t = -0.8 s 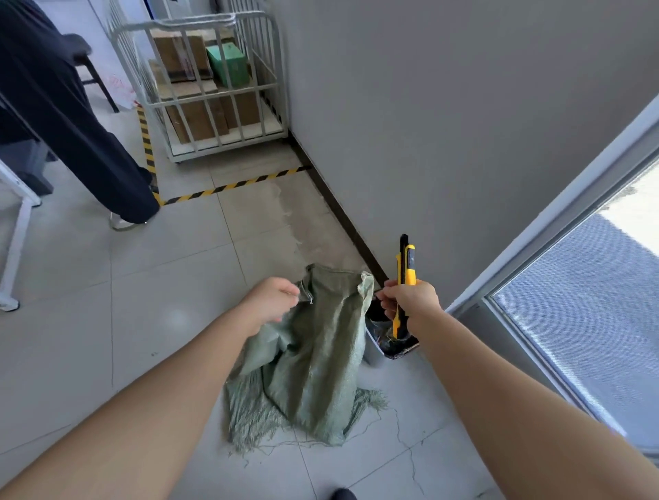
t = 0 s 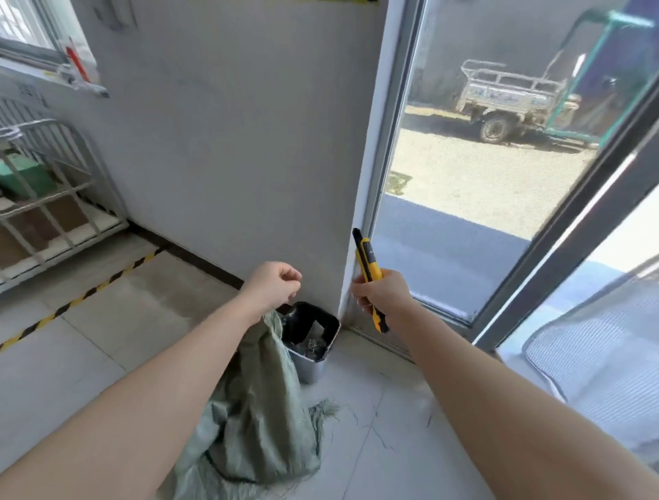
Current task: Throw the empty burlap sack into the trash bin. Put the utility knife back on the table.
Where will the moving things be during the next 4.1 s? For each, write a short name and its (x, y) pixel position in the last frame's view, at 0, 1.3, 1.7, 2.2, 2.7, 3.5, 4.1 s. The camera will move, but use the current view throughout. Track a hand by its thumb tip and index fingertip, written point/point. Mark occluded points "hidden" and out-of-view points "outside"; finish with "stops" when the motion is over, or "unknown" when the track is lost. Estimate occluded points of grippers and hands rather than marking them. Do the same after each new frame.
left hand: (296, 286)/(301, 285) outside unknown

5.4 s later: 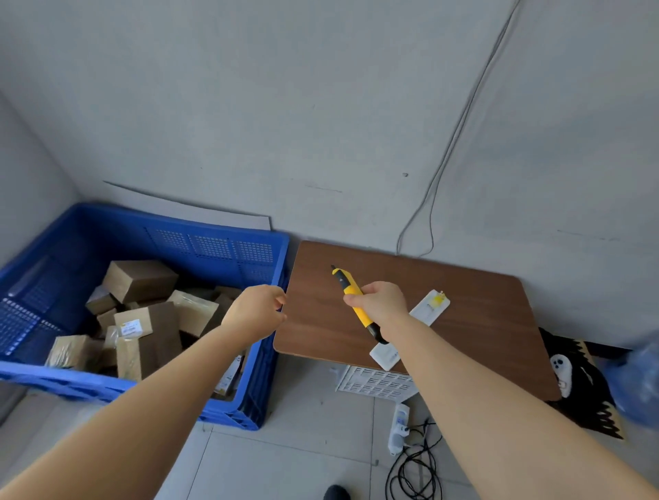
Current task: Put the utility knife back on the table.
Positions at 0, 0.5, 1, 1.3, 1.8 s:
yellow and black utility knife: (357, 303) (341, 324) (334, 326) stops
left hand: (282, 311)/(286, 298) (286, 324)/(289, 316) (285, 330)/(290, 323) (284, 326)/(287, 318) (289, 312)/(290, 305)
right hand: (344, 294)/(357, 292) (332, 320)/(342, 319) (326, 330)/(337, 325) (326, 333)/(339, 328) (333, 316)/(338, 315)

